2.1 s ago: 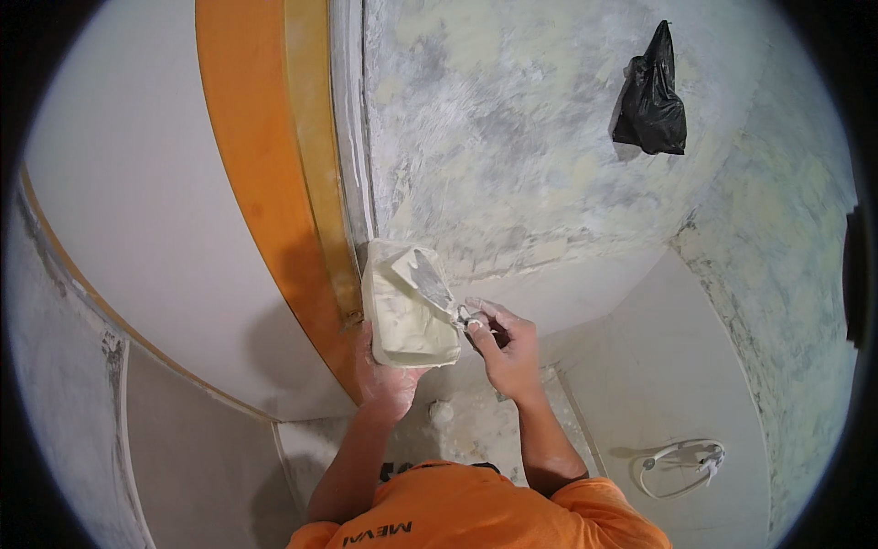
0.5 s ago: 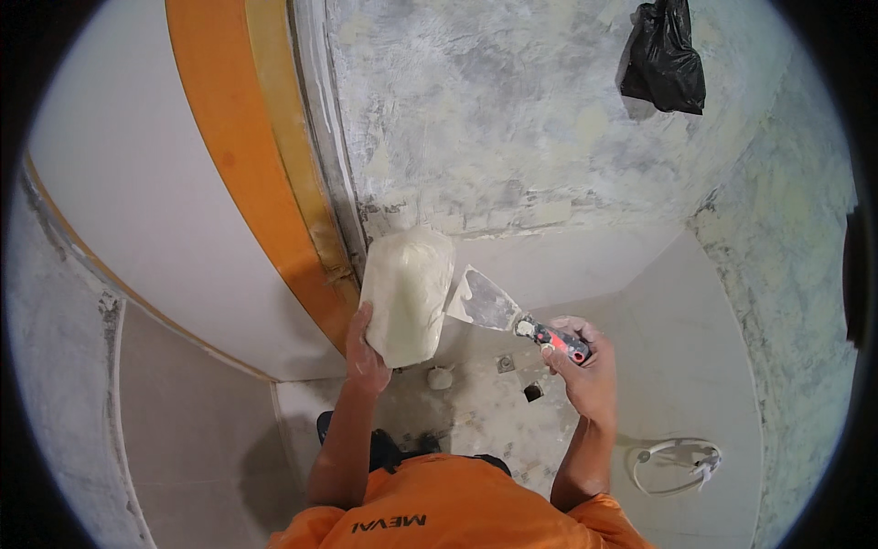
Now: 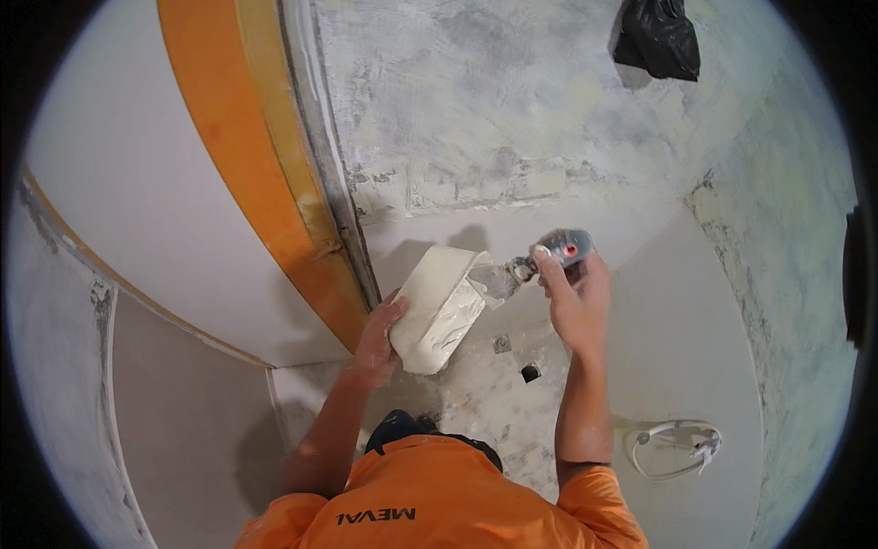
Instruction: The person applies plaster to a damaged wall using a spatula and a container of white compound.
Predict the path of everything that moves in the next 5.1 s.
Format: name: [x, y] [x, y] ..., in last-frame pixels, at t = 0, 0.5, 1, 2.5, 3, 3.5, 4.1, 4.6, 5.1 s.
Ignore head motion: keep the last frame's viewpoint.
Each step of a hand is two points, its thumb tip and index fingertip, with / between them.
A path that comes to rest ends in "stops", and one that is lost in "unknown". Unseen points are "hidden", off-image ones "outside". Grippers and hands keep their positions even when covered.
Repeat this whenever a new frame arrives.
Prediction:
white plastic plaster container: [436, 309] [440, 293] [426, 290] [397, 85] [420, 80] [446, 32] [456, 31] [388, 34] [400, 33]
metal putty spatula: [521, 268] [486, 302] [465, 321] hidden [599, 5] outside outside [581, 61] outside
left hand: [399, 296]/[420, 291] [395, 281]/[416, 283] [381, 284]/[401, 284] [317, 103]/[390, 88] [336, 89]/[413, 80] [349, 41]/[435, 37] [344, 36]/[435, 25] [285, 55]/[372, 35] [296, 49]/[381, 29]
right hand: [543, 253]/[544, 257] [507, 267]/[509, 283] [502, 297]/[497, 305] outside [594, 56]/[619, 19] outside outside [578, 108]/[602, 71] outside

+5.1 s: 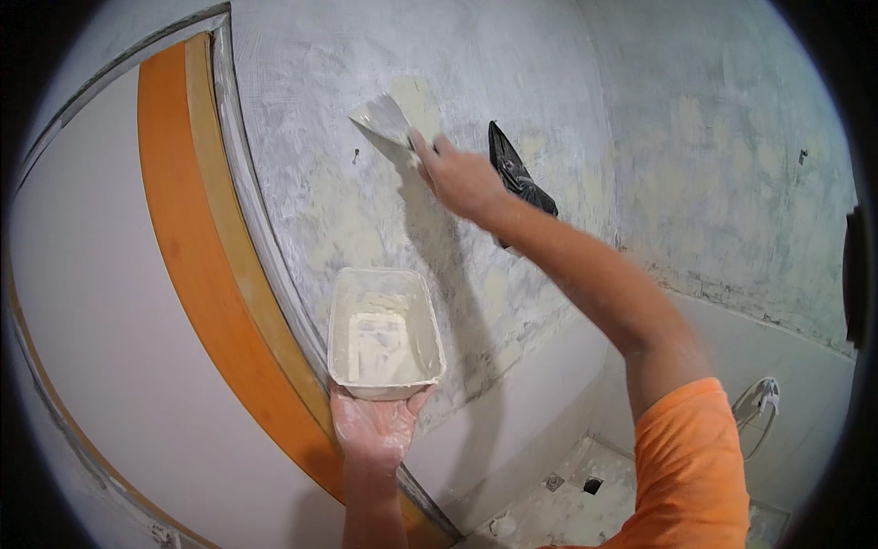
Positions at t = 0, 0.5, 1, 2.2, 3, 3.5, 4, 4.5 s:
white plastic plaster container: [384, 334] [376, 337] [374, 341] [395, 327] [397, 327] [405, 317] [394, 333] [384, 326]
metal putty spatula: [398, 133] [510, 252] [383, 131] [480, 257] [443, 177] [462, 181] [397, 144] [481, 228]
left hand: [331, 363]/[369, 331] [324, 370]/[364, 333] [330, 370]/[359, 333] [346, 359]/[384, 326] [346, 361]/[385, 325] [355, 344]/[396, 311] [352, 364]/[378, 332] [334, 360]/[370, 325]
right hand: [426, 173]/[423, 136] [518, 288]/[512, 257] [416, 165]/[407, 129] [490, 294]/[494, 257] [452, 224]/[458, 187] [481, 220]/[476, 179] [441, 163]/[414, 133] [501, 263]/[488, 227]

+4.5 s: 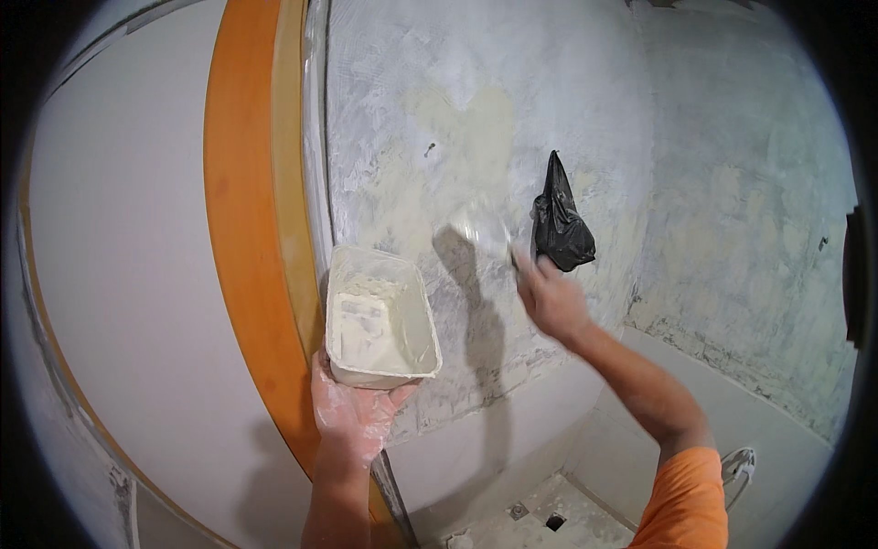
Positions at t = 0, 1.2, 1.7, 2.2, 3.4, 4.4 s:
white plastic plaster container: [380, 318] [429, 301] [416, 317] [428, 308] [303, 348] [282, 425]
metal putty spatula: [501, 244] [488, 155] [497, 249] [530, 190] [395, 75] [347, 348]
left hand: [320, 341]/[366, 314] [368, 317]/[415, 296] [361, 331]/[404, 313] [367, 323]/[412, 301] [271, 392]/[292, 355] [250, 452]/[275, 428]
right hand: [513, 284]/[509, 245] [509, 198]/[503, 158] [499, 289]/[512, 253] [530, 231]/[538, 195] [419, 113]/[419, 90] [381, 382]/[376, 350]

